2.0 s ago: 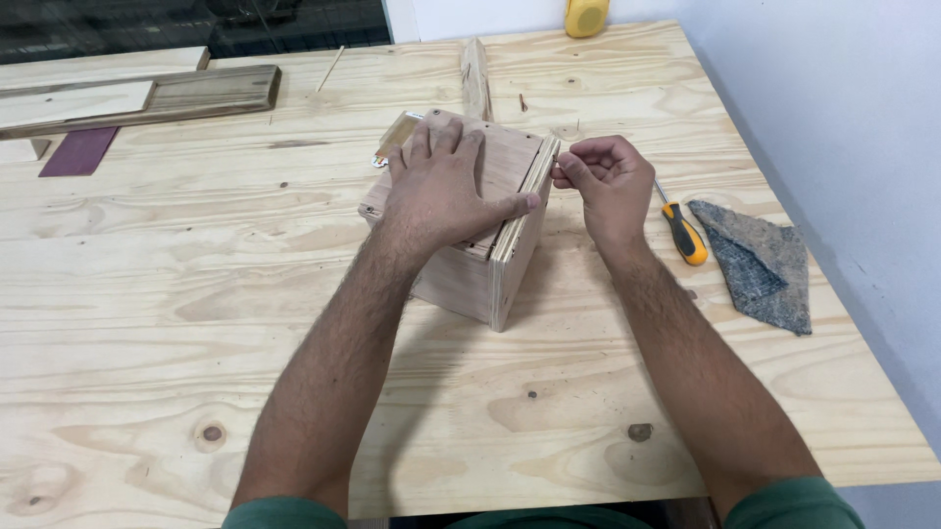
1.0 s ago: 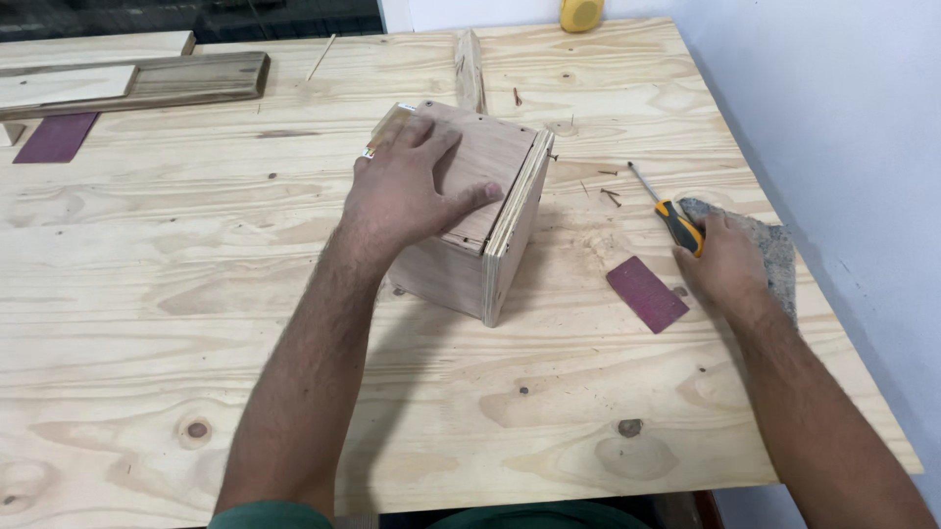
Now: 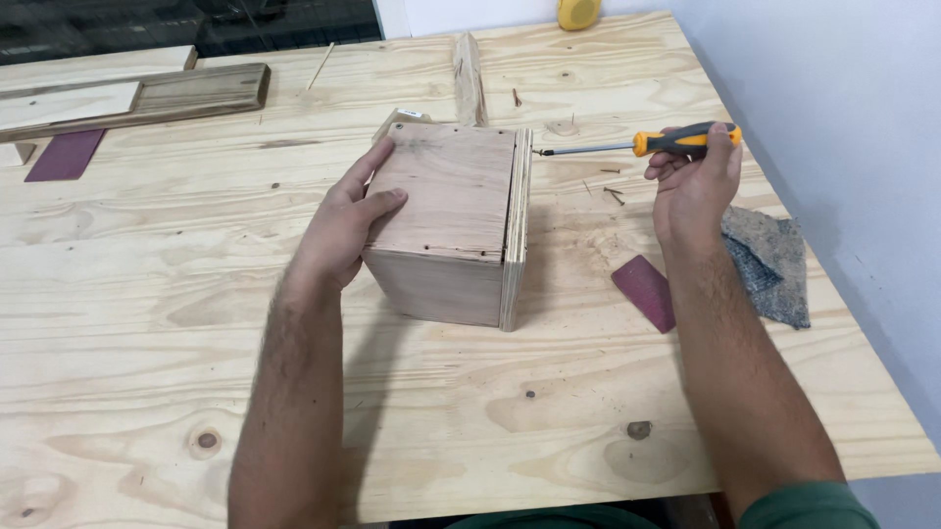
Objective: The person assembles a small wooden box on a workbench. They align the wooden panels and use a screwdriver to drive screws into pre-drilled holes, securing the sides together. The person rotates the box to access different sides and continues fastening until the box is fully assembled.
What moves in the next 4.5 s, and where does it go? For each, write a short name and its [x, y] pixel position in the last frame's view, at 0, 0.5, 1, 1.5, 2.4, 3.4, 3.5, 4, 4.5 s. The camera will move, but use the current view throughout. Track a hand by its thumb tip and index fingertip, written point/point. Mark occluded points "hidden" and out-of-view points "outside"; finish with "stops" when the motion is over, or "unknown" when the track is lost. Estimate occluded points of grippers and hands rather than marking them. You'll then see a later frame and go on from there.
left hand: [402, 185]/[381, 135] [399, 195]/[380, 134] [402, 199]/[381, 136] [397, 199]/[388, 135] [401, 198]/[382, 139] [422, 213]/[381, 141] stops
right hand: [720, 128]/[709, 133] [723, 131]/[715, 135] [713, 129]/[707, 133] [720, 114]/[721, 98] [699, 130]/[701, 143] [701, 121]/[696, 144] [691, 128]/[690, 135] [691, 126]/[691, 140] [686, 139]/[692, 125]

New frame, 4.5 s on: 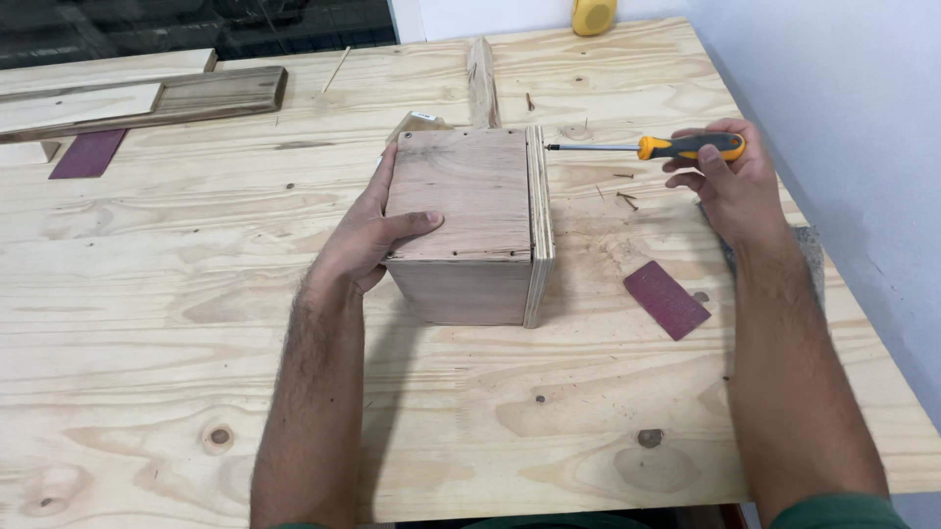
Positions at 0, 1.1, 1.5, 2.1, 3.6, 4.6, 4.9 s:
right hand: [705, 146]/[710, 132] [702, 146]/[704, 133] [702, 146]/[705, 142] [710, 137]/[706, 147] [706, 130]/[702, 154] [710, 132]/[709, 156] [710, 143]/[706, 122]

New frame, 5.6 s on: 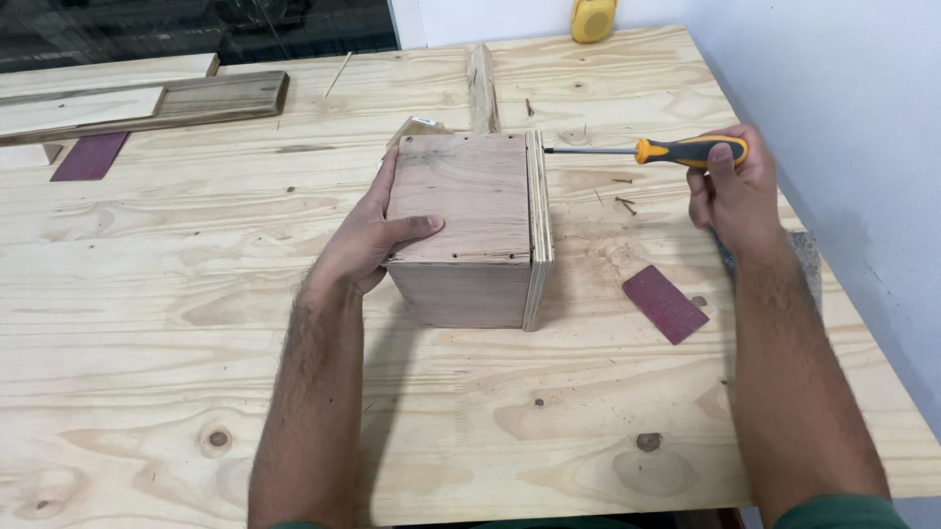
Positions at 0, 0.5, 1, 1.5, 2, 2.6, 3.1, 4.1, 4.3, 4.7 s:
small plywood box: [469, 229] [469, 228] [467, 229] [466, 228] [467, 228] [468, 228] [472, 230] [475, 230] [476, 231] [514, 228]
yellow and black screwdriver: [654, 151] [638, 152] [693, 136] [703, 137] [650, 151] [659, 145] [685, 176] [651, 185] stops
left hand: [437, 221]/[397, 146] [438, 222]/[403, 145] [436, 221]/[400, 145] [434, 221]/[400, 146] [435, 221]/[402, 146] [436, 221]/[410, 141] [436, 217]/[416, 142] [430, 225]/[394, 161] [455, 252]/[394, 155] [500, 259]/[440, 160]
right hand: [722, 139]/[710, 148] [718, 131]/[715, 155] [723, 135]/[711, 134] [731, 135]/[723, 126] [725, 116]/[728, 148] [729, 128]/[717, 148] [707, 188]/[720, 191] [624, 219]/[629, 217] [634, 215]/[635, 205] [643, 216]/[638, 213]

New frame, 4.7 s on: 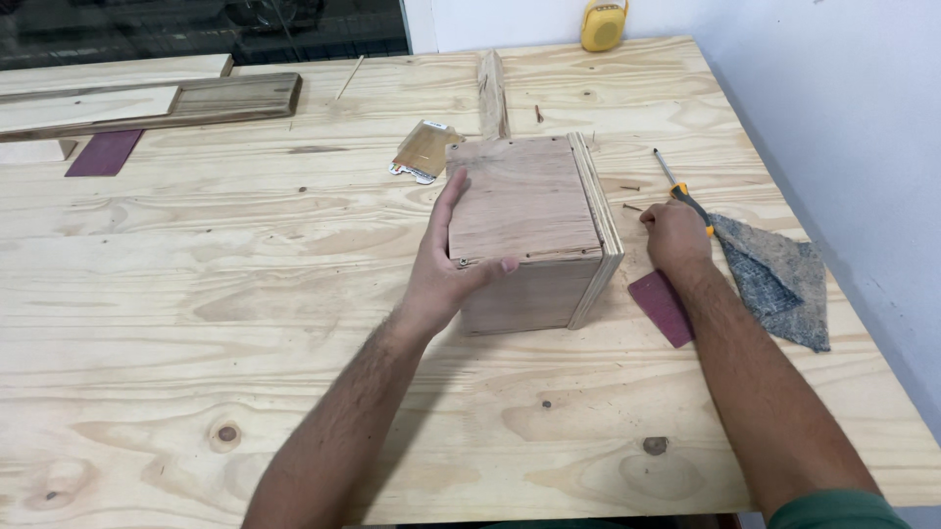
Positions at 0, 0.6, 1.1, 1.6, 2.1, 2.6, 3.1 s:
small brass screw: [644, 219] [649, 214] [594, 249] [598, 248] [590, 250] [594, 246] [601, 245]
left hand: [517, 262]/[459, 164] [521, 258]/[470, 165] [523, 259]/[474, 165] [525, 258]/[475, 167] [526, 260]/[476, 168] [595, 281]/[577, 230] [596, 251]/[591, 249]
right hand: [650, 224]/[645, 221] [647, 199]/[648, 172] [595, 237]/[596, 223] [600, 237]/[601, 227] [587, 246]/[587, 239] [583, 254]/[593, 228] [672, 247]/[710, 230]

